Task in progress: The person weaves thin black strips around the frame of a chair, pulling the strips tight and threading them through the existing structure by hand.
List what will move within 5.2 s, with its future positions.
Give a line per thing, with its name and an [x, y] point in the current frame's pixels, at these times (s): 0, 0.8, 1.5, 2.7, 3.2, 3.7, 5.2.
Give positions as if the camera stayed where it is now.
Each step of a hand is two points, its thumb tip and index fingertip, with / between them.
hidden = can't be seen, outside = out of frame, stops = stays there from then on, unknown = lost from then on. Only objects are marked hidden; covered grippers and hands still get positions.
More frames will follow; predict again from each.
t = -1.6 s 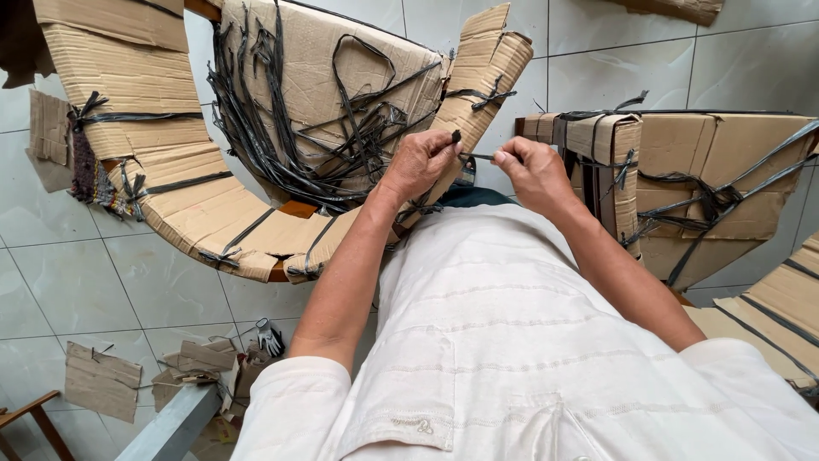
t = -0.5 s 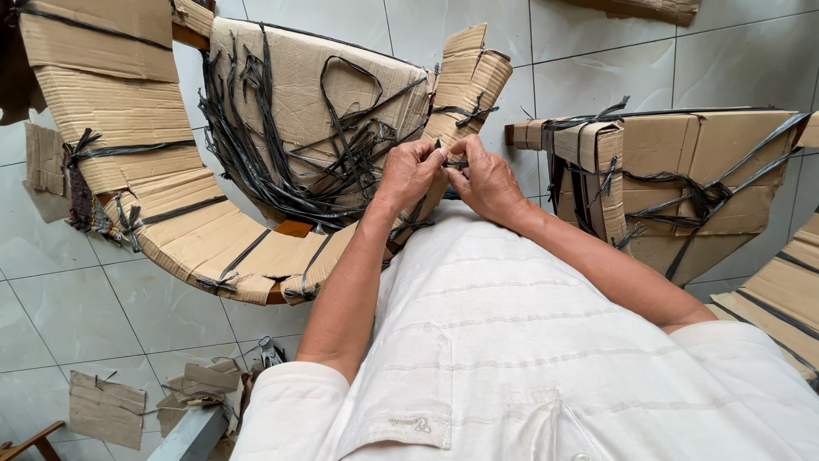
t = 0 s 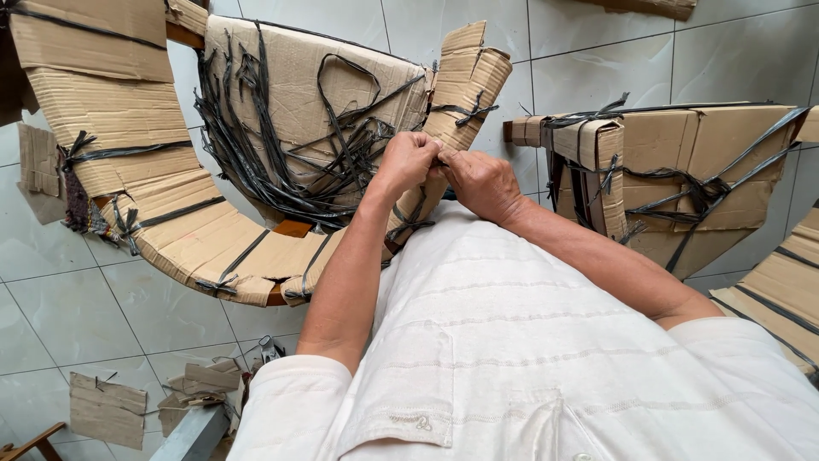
thin black plastic strip: [436, 156] [440, 169] [447, 172] [438, 153] [442, 157] [436, 152] [444, 165]
left hand: [439, 147]/[438, 160] [446, 183]/[439, 174] [428, 169]/[424, 178] [451, 166]/[452, 168] [453, 163]/[452, 164] [445, 154]/[443, 156] [437, 168]/[438, 126]
right hand: [445, 165]/[441, 155] [446, 166]/[441, 166] [487, 177]/[482, 185] [481, 122]/[470, 112] [454, 160]/[448, 161] [445, 170]/[443, 151] [449, 167]/[450, 168]

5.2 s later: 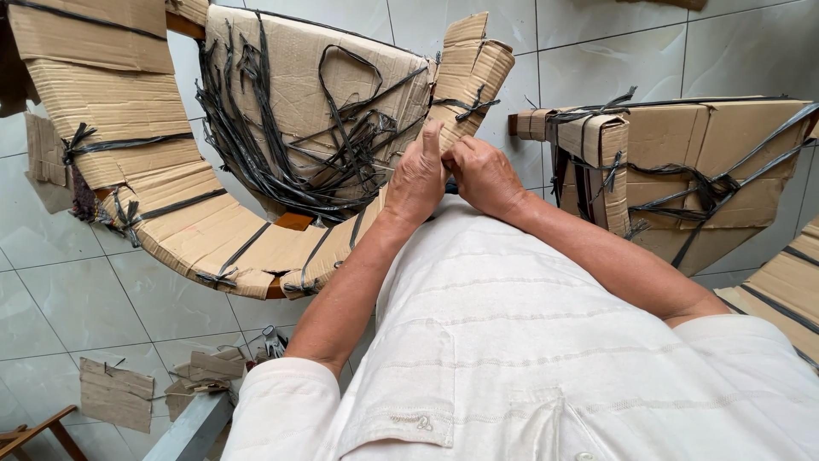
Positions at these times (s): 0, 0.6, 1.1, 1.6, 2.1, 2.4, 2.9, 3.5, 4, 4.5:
cardboard-wrapped chair with curved back: [282, 142] [282, 142] [282, 142] [282, 142] [282, 142] [282, 142] [287, 164] [193, 232] [245, 196] [210, 165]
left hand: [438, 164]/[439, 122] [448, 168]/[439, 161] [445, 162]/[440, 167] [431, 168]/[430, 173] [422, 169]/[422, 169] [341, 202]/[344, 200] [298, 265]/[296, 265] [260, 268]/[259, 270] [260, 255]/[251, 247] [224, 253]/[224, 250]
right hand: [451, 163]/[451, 164] [449, 162]/[448, 166] [451, 160]/[450, 160] [459, 152]/[460, 157] [471, 150]/[471, 149] [526, 171]/[521, 171] [513, 218]/[514, 219] [422, 254]/[428, 259] [314, 214]/[323, 220] [350, 174]/[349, 160]

